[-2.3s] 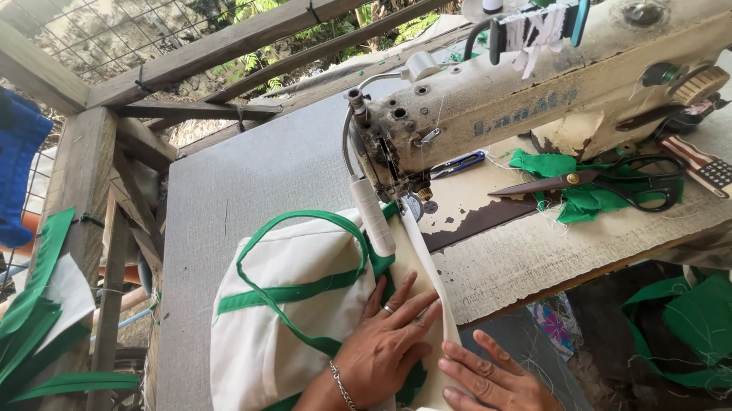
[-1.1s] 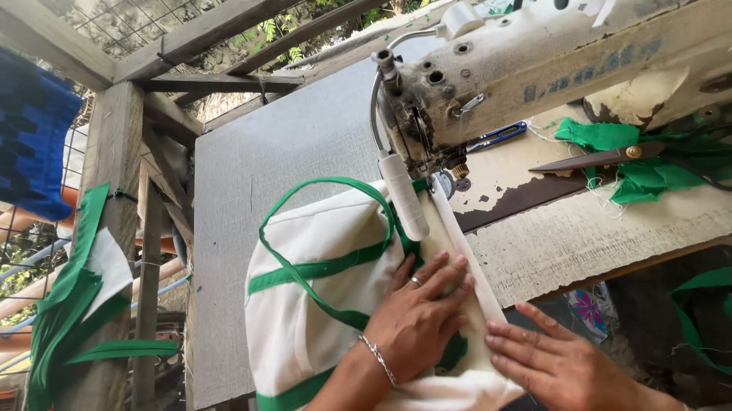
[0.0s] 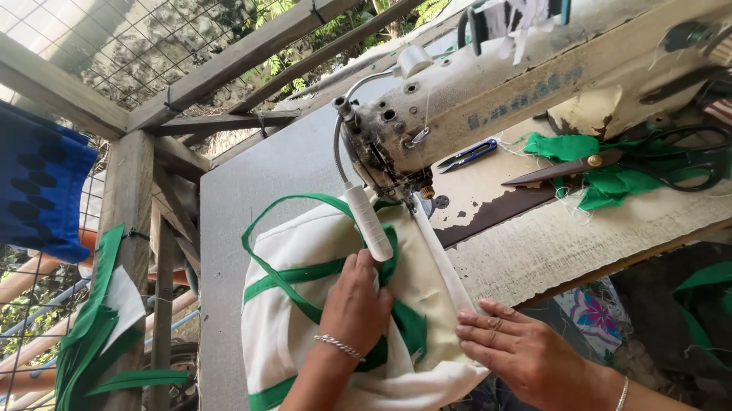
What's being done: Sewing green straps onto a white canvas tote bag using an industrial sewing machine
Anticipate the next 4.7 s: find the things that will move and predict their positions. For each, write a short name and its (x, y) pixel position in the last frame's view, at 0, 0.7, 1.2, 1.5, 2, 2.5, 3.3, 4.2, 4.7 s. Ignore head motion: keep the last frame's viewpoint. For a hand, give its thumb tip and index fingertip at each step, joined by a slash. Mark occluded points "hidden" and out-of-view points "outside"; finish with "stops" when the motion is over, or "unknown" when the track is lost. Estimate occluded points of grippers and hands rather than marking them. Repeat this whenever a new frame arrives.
white canvas tote bag with green straps: (343, 308) (338, 316) (339, 327) (335, 328) (341, 328) (339, 328) (341, 326) (344, 324) (348, 324)
left hand: (391, 293)/(381, 272) (437, 289)/(427, 254) (427, 272)/(421, 236) (423, 257)/(419, 227) (427, 259)/(419, 227) (417, 259)/(419, 237) (416, 261)/(414, 240) (451, 331)/(451, 297) (461, 336)/(462, 302)
right hand: (482, 362)/(457, 347) (477, 362)/(453, 346) (473, 361)/(452, 347) (462, 360)/(437, 351) (478, 357)/(455, 346) (474, 361)/(452, 347) (485, 359)/(461, 350) (483, 357)/(458, 348) (484, 354)/(473, 349)

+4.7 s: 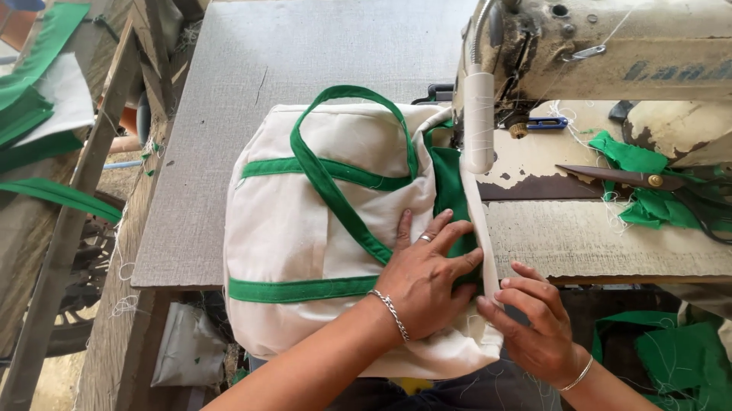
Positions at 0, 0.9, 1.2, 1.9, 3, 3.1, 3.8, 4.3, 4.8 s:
white canvas tote bag with green straps: (352, 234) (356, 231) (354, 227) (347, 232) (365, 226) (370, 223) (374, 226) (359, 221) (357, 218)
left hand: (472, 287)/(483, 257) (455, 198)/(459, 183) (453, 212)/(459, 176) (452, 215)/(459, 176) (451, 203)/(443, 147) (453, 196)/(451, 144) (473, 312)/(487, 292) (471, 341)/(474, 312) (467, 267)/(471, 264)
right hand: (486, 311)/(480, 302) (491, 327)/(469, 311) (496, 320)/(476, 304) (482, 319)/(468, 307) (498, 319)/(476, 305) (497, 310)/(477, 297) (496, 317)/(483, 298) (487, 323)/(474, 305) (483, 326)/(469, 310)

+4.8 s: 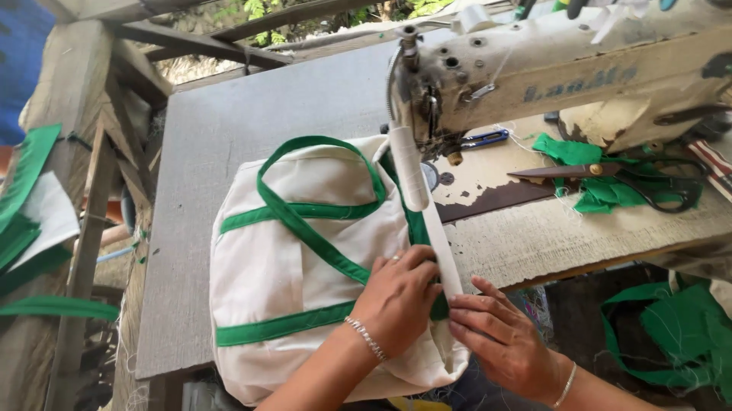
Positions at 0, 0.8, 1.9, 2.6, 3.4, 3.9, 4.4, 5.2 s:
white canvas tote bag with green straps: (329, 265) (334, 269) (335, 270) (338, 267) (342, 272) (337, 272) (338, 272) (346, 270)
left hand: (439, 288)/(443, 284) (466, 378)/(445, 379) (437, 351)/(446, 339) (437, 329)/(442, 334) (443, 339)/(453, 326) (437, 359)/(465, 345) (448, 337)/(450, 295) (452, 312)/(444, 265)
right hand: (464, 341)/(449, 329) (472, 339)/(452, 331) (464, 384)/(463, 374) (466, 387)/(457, 374) (467, 386)/(453, 374) (463, 392)/(461, 381) (474, 394)/(467, 391) (471, 392)/(469, 395)

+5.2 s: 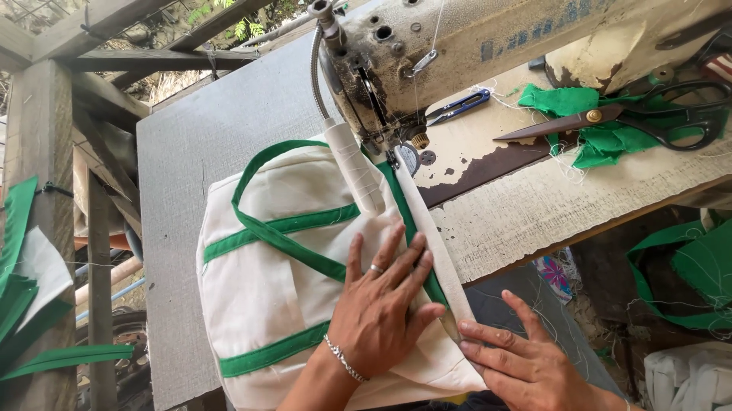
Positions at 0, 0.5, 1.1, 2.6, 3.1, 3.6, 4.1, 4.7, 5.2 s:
white canvas tote bag with green straps: (326, 274) (330, 279) (328, 269) (327, 255) (309, 256) (313, 250) (321, 240) (313, 201) (307, 179)
left hand: (442, 302)/(430, 250) (450, 305)/(436, 263) (449, 312)/(432, 253) (418, 251)/(417, 220) (361, 96)/(353, 105) (347, 109)/(337, 100) (297, 114)/(311, 111) (296, 94)/(317, 82) (352, 132)/(356, 65)
right hand: (476, 381)/(476, 382) (488, 381)/(477, 375) (474, 377)/(460, 366) (476, 347)/(464, 339) (450, 345)/(444, 335) (464, 338)/(458, 336) (467, 331)/(454, 312) (450, 273)/(436, 275) (433, 251)/(424, 251)

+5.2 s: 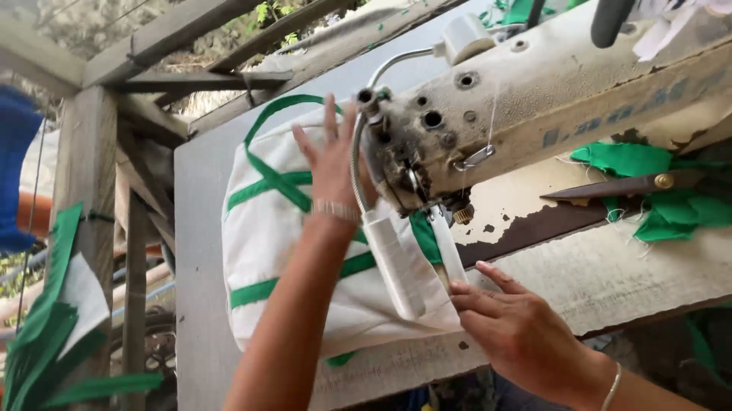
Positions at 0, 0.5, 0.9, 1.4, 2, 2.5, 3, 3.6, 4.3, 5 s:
white canvas tote bag with green straps: (332, 234) (321, 255) (324, 261) (328, 252) (306, 213) (305, 198) (309, 195) (305, 208) (298, 211) (298, 216)
left hand: (380, 179)/(387, 114) (435, 305)/(431, 303) (435, 313)/(446, 297) (448, 325)/(447, 293) (414, 278)/(418, 268) (421, 286)/(404, 253) (415, 280)/(414, 265) (416, 288)/(410, 271) (417, 283)/(419, 278) (413, 272)/(413, 267)
right hand: (462, 325)/(453, 324) (460, 343)/(451, 331) (465, 332)/(457, 335) (469, 327)/(462, 331) (456, 294)/(438, 290) (448, 273)/(438, 261) (433, 275)/(430, 265) (442, 285)/(435, 275) (448, 287)/(426, 269) (439, 269)/(426, 248)

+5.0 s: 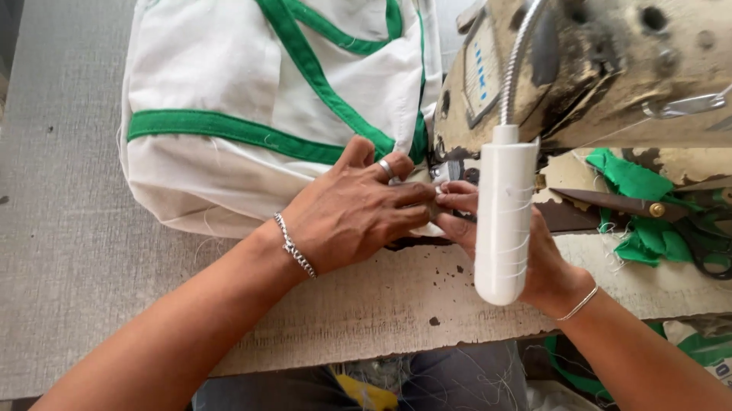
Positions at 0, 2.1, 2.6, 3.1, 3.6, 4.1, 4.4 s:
white canvas tote bag with green straps: (280, 97) (296, 91) (281, 87) (172, 171) (105, 220) (124, 214) (117, 223)
left hand: (415, 222)/(416, 217) (415, 210)/(408, 215) (411, 240)/(403, 229) (310, 401)/(283, 348) (247, 386)/(241, 395) (232, 410)/(241, 366) outside/(203, 398)
right hand: (445, 228)/(438, 199) outside/(722, 204) unknown

